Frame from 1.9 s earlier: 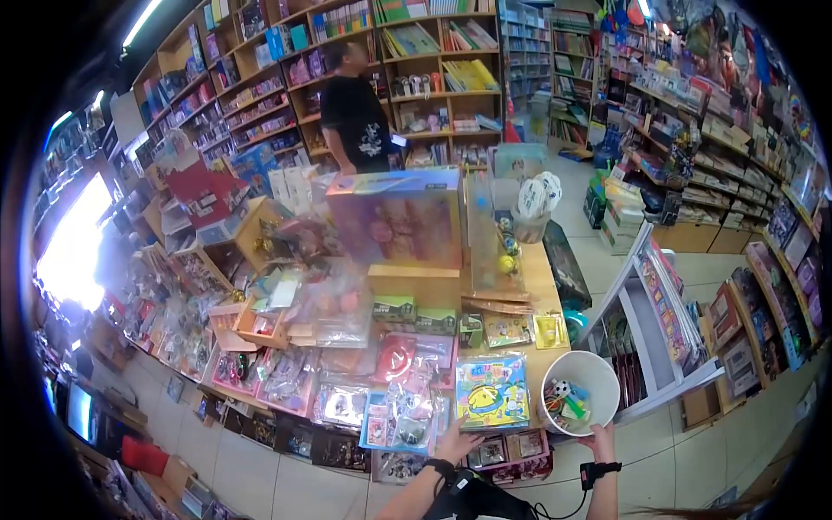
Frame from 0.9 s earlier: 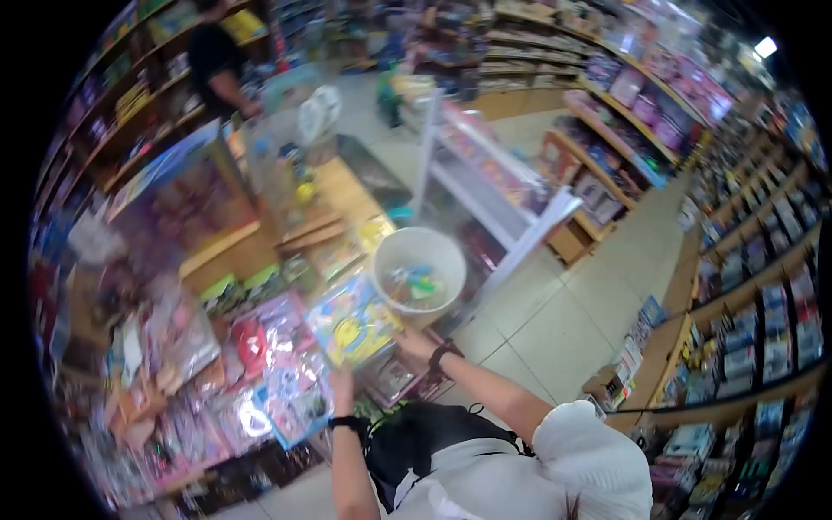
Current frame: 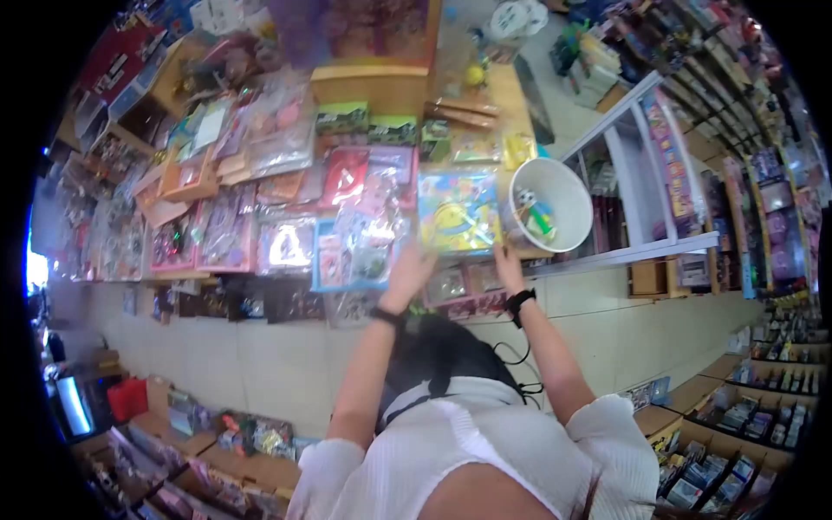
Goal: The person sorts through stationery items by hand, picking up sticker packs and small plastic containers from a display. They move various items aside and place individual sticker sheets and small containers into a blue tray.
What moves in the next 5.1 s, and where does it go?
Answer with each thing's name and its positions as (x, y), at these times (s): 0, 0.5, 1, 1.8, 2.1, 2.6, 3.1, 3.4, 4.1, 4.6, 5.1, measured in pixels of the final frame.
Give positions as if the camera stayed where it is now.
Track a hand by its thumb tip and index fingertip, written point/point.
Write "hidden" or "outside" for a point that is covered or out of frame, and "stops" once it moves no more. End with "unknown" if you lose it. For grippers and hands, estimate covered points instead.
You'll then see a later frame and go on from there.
small clear packet with dark green item: (373, 264) (373, 264) (373, 264) (373, 264) (373, 264) (360, 266) (340, 274) (341, 301) (391, 260) (549, 203) (551, 217)
blue sticker sheet with pink header: (374, 224) (374, 224) (374, 224) (374, 224) (374, 224) (374, 224) (374, 224) (374, 224) (344, 243) (349, 231) (334, 200)
left hand: (422, 252)/(406, 233) (112, 444)/(77, 417) unknown
right hand: (495, 246)/(497, 242) (524, 312)/(529, 306) (459, 372)/(465, 366) (386, 306)/(389, 300) (383, 288)/(392, 278) (356, 284)/(362, 255) (338, 287)/(340, 261) (342, 312)/(365, 286) (387, 269)/(396, 265) (548, 204)/(558, 201) (553, 205)/(565, 205)

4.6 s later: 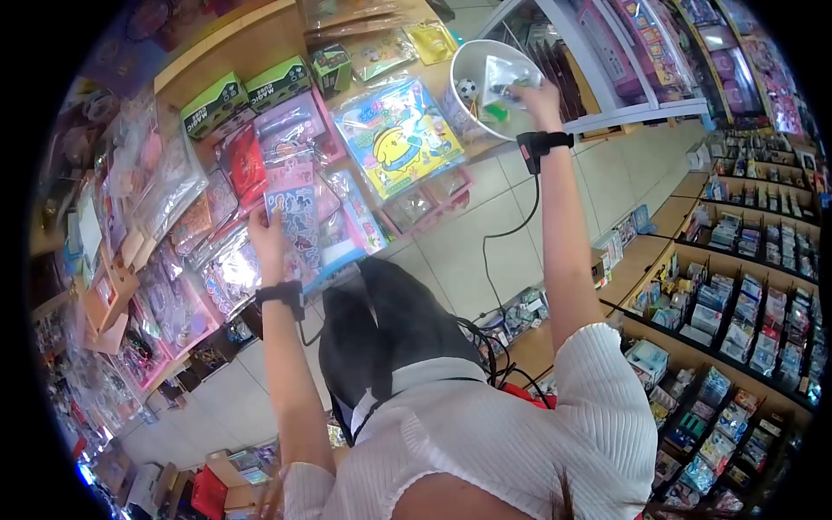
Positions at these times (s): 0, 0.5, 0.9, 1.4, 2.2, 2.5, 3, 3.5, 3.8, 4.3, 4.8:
blue sticker sheet with pink header: (294, 211) (260, 196) (243, 260) (274, 271) (394, 168) (402, 152) (306, 231) stops
pink doll sticker pack: hidden (302, 189) (302, 189) (298, 198) (503, 188) (514, 184) (357, 199) (340, 221) (365, 216) (391, 215) (421, 169)
left hand: (279, 209)/(271, 202) (240, 209)/(234, 201) (224, 273)/(219, 267) (258, 279)/(247, 275) (360, 152)/(356, 138) (377, 137)/(356, 117) (333, 226)/(334, 214) (324, 252)/(323, 243) (339, 259)/(338, 250) (305, 233)/(288, 221) (302, 221)/(298, 216)
right hand: (510, 84)/(518, 78) (510, 82)/(521, 77) (325, 178)/(329, 158) (311, 197)/(316, 184) (519, 207)/(518, 195) (532, 208)/(532, 196) (394, 200)/(389, 187) (375, 218)/(366, 204) (397, 216)/(393, 204) (417, 222)/(411, 213) (445, 184)/(444, 177)

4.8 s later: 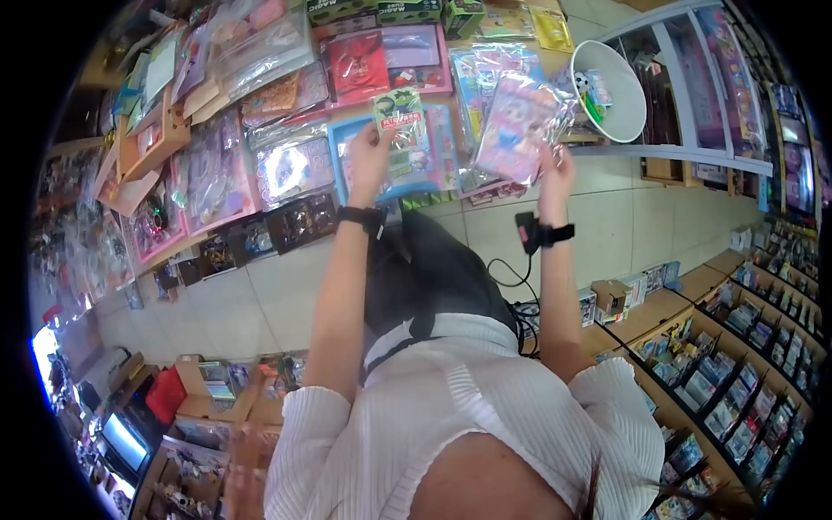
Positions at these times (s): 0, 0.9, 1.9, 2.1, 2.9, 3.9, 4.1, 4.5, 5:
blue tray: (394, 153) (394, 153) (394, 153) (394, 153) (394, 153) (394, 153) (394, 153) (396, 181) (536, 319)
pink doll sticker pack: (523, 127) (512, 95) stops
green sticker pack with red label: (403, 134) (327, 196) (346, 195) (346, 190) (345, 122) (289, 155) stops
small pink sticker pack with header: (359, 159) (359, 159) hidden hidden (449, 116) (356, 175) (325, 183) (317, 218) (369, 231)
stack of small purple sticker packs: hidden (396, 144) (369, 154) (365, 150) (451, 111) (374, 159) (339, 167) (329, 210) (389, 232)
left hand: (394, 130)/(390, 126) (314, 200)/(312, 196) (330, 198)/(333, 192) (331, 193)/(333, 188) (337, 136)/(319, 128) (359, 179)/(345, 162) (325, 184)/(313, 171) (313, 223)/(306, 206) (372, 236)/(372, 216)
right hand: (542, 147)/(541, 143) (397, 148)/(402, 123) (361, 159)/(369, 153) (357, 167)/(362, 156) (440, 131)/(452, 115) (376, 172)/(384, 158) (440, 156)/(460, 146) (448, 213)/(450, 201) (517, 342)/(529, 343)

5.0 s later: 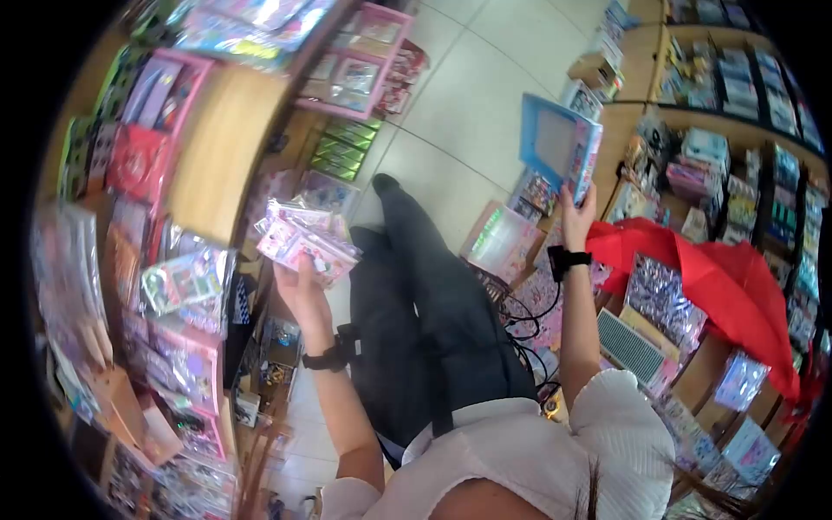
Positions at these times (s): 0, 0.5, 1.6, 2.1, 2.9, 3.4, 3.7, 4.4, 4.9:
blue tray: (560, 146) (573, 150) (440, 112) (244, 170) (236, 156) stops
small pink sticker pack with header: (303, 250) (338, 214) (291, 240) (245, 306) (209, 210) (204, 201) (202, 227) (194, 243) (178, 240)
stack of small purple sticker packs: (316, 230) (350, 203) (303, 219) (245, 281) (199, 173) (199, 153) (211, 154) (206, 163) (215, 217)
left hand: (302, 255)/(286, 236) (339, 218)/(323, 200) (291, 248)/(273, 230) (241, 314)/(228, 300) (203, 218)/(194, 215) (198, 201)/(197, 202) (193, 230)/(191, 230) (178, 269)/(183, 234) (183, 265)/(190, 230)
right hand: (566, 188)/(578, 177) (571, 209)/(581, 184) (514, 147)/(511, 121) (302, 116)/(297, 116) (237, 129)/(233, 118) (203, 143)/(204, 130) (219, 138)/(210, 108) (229, 178)/(224, 148) (196, 201)/(190, 183)

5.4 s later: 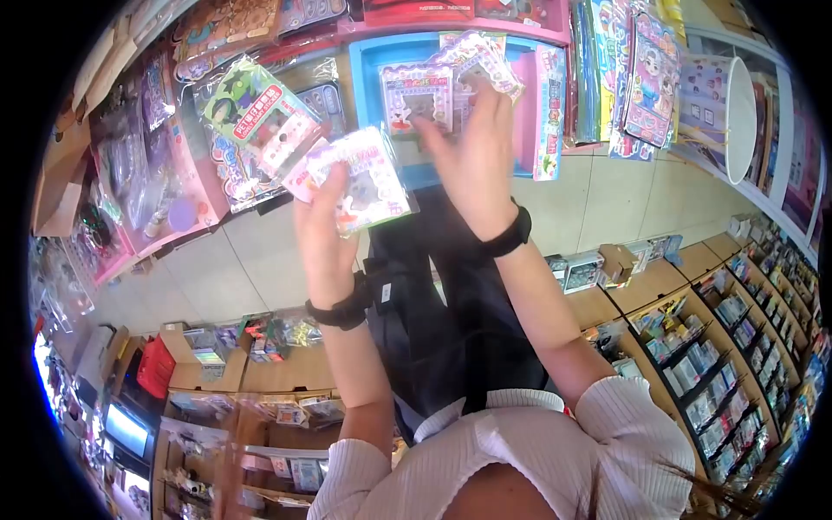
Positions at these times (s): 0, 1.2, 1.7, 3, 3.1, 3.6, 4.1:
small pink sticker pack with header: (302, 159) (280, 150) (297, 146) (306, 150) (293, 157) (284, 162) (335, 157)
stack of small purple sticker packs: (358, 179) (345, 162) (356, 162) (369, 156) (362, 154) (352, 157) (375, 190)
small purple sticker pack: (416, 97) (351, 155) hidden hidden hidden hidden hidden
small purple sticker pack: hidden (446, 126) (456, 154) hidden hidden hidden hidden
small purple sticker pack: (476, 65) (476, 65) (476, 65) (412, 136) (394, 138) hidden hidden
left hand: (321, 166)/(322, 141) (333, 165)/(321, 148) (345, 165)/(333, 146) (379, 169)/(348, 152) (367, 168)/(338, 151) (357, 171)/(329, 155) (398, 202)/(384, 170)
right hand: (429, 120)/(471, 86) (461, 136)/(491, 119) (462, 131)/(460, 102) (443, 138)/(453, 116) (458, 123)/(488, 95) (479, 110)/(488, 91) (414, 186)/(379, 151)

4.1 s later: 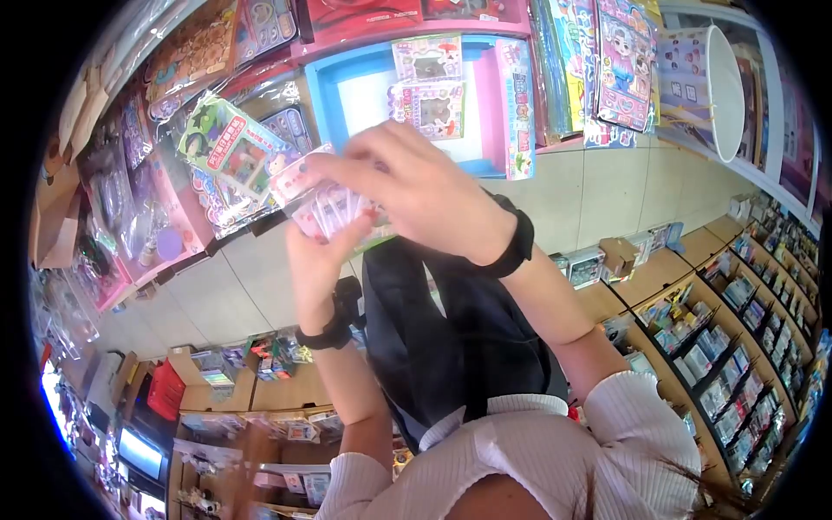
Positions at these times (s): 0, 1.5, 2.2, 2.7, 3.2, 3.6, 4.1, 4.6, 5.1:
small pink sticker pack with header: (299, 179) (279, 181) (263, 187) (320, 169) (333, 137) hidden hidden hidden (365, 77)
stack of small purple sticker packs: (341, 208) (334, 183) (325, 183) (365, 202) (384, 148) (412, 127) (410, 140) (400, 130) (391, 135)
small purple sticker pack: (430, 110) (334, 163) hidden hidden hidden hidden hidden hidden hidden
small purple sticker pack: (428, 58) (428, 58) (425, 108) (395, 187) hidden hidden hidden hidden hidden
left hand: (364, 217)/(349, 187) (354, 199)/(323, 177) (333, 198)/(311, 178) (380, 226)/(360, 184) (397, 176)/(365, 137) (420, 146)/(383, 95) (424, 149)/(385, 117) (408, 150)/(371, 114) (381, 149)/(349, 114)
right hand: (372, 201)/(329, 171) (375, 149)/(394, 126) (452, 101)/(458, 85) (411, 182)/(392, 148) (410, 155)/(426, 99) (444, 132)/(446, 92) (435, 143)/(431, 90) (437, 143)/(433, 93) (416, 146)/(420, 116)

